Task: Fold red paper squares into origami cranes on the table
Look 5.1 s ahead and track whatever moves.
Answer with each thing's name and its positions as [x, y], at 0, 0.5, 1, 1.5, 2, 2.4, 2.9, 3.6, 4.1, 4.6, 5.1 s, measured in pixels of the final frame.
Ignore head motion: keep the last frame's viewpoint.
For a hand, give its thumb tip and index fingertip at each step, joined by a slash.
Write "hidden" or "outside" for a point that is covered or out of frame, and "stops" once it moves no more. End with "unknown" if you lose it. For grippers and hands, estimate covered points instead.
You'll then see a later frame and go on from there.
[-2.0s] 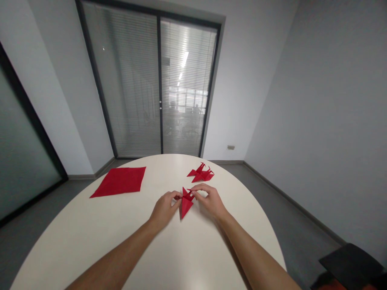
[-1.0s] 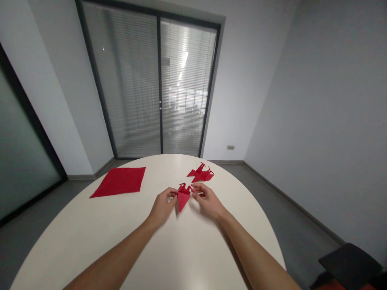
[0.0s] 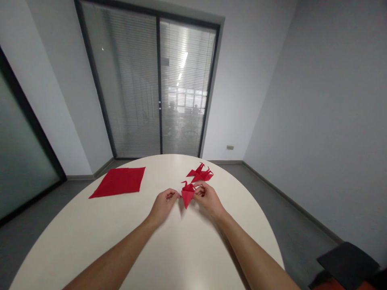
red origami crane: [187, 194] [212, 178] [208, 180] stops
red paper square: [120, 181] [120, 181] [120, 181] [120, 181] [130, 182] [161, 197] [176, 203] [184, 216] [182, 214] [180, 207] [179, 206]
left hand: [180, 194]/[180, 197] [180, 197]/[181, 201] [180, 197]/[181, 201] [172, 192]/[174, 190] [160, 193]/[153, 189] [188, 211]/[187, 209] [179, 207]/[175, 195] [177, 204]/[179, 193] [172, 201]/[171, 190] [174, 203]/[175, 193] [172, 202]/[174, 192]
right hand: [190, 193]/[194, 187] [212, 181]/[220, 180] [211, 182]/[216, 182] [210, 187]/[216, 181] [215, 182]/[218, 179] [213, 181]/[215, 177] [201, 184]/[199, 180] [185, 201]/[191, 190] [185, 204]/[189, 191] [179, 209]/[182, 193] [175, 205]/[180, 192]

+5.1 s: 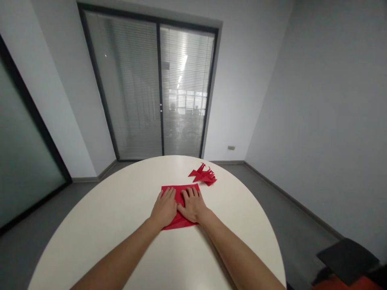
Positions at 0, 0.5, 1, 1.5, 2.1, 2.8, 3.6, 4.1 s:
left hand: [175, 201]/[176, 192] [174, 209]/[176, 196] [180, 215]/[181, 199] [175, 214]/[178, 201] [174, 224]/[178, 208] [166, 219]/[169, 218] [167, 198]/[165, 197] [163, 198]/[161, 185]
right hand: [177, 204]/[182, 191] [177, 209]/[181, 193] [179, 210]/[183, 193] [176, 226]/[176, 200] [177, 232]/[176, 200] [187, 217]/[182, 204] [192, 195]/[192, 197] unknown

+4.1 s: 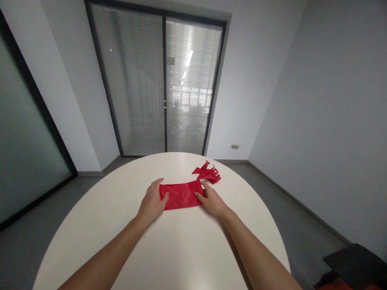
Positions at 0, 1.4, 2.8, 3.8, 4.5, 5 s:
left hand: [167, 192]/[166, 180] [178, 202]/[177, 192] [178, 202]/[179, 194] [180, 203]/[182, 196] [180, 201]/[183, 197] [178, 199]/[182, 197]

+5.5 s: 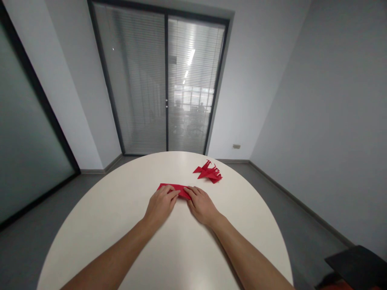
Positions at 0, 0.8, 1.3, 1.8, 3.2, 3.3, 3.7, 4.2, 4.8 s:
red paper square: [182, 192] [184, 190] [184, 183] [184, 199] [181, 205] [182, 205] [183, 203] [183, 199] [185, 199]
left hand: [177, 196]/[180, 193] [172, 192]/[176, 192] [175, 187]/[176, 187] [175, 189]/[175, 188] [177, 205]/[184, 197] [177, 205]/[183, 198] [180, 207]/[184, 196] [178, 207]/[180, 199] [180, 205]/[181, 203]
right hand: [189, 199]/[184, 188] [193, 187]/[196, 177] [188, 190]/[185, 186] [193, 188]/[187, 187] [182, 206]/[182, 193] [185, 205]/[186, 192] [184, 201]/[182, 191] [188, 202]/[187, 189] [184, 213]/[183, 197]

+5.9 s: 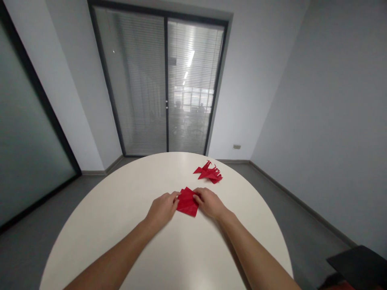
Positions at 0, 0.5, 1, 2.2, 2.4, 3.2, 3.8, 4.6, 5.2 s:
left hand: [176, 200]/[180, 195] [175, 201]/[183, 195] [174, 202]/[182, 195] [181, 209]/[183, 197] [182, 211]/[184, 198] [182, 205]/[183, 198] [177, 199]/[178, 199] [175, 192]/[178, 191] [175, 196]/[178, 199]
right hand: [195, 195]/[193, 197] [195, 195]/[191, 188] [183, 206]/[180, 194] [185, 216]/[186, 191] [186, 215]/[188, 190] [193, 205]/[185, 197] [194, 194]/[194, 196] [194, 190]/[192, 189] [198, 195]/[191, 192]

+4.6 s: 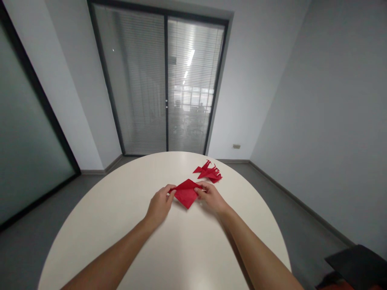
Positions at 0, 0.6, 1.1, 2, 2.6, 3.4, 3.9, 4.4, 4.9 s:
red paper square: [187, 193] [187, 198] [187, 202] [185, 194] [188, 193] [183, 190] [179, 191] stops
left hand: [174, 191]/[178, 190] [175, 195]/[178, 198] [179, 195]/[181, 195] [178, 192]/[181, 191] [179, 195]/[183, 191] [171, 192]/[178, 192] [184, 204]/[190, 200] [185, 209]/[191, 201] [182, 202]/[189, 198]
right hand: [194, 189]/[191, 188] [198, 194]/[190, 191] [192, 196]/[190, 188] [192, 192]/[190, 188] [195, 189]/[192, 183] [190, 192]/[187, 189] [198, 195]/[190, 196] [197, 199]/[189, 197] [194, 197]/[189, 197]

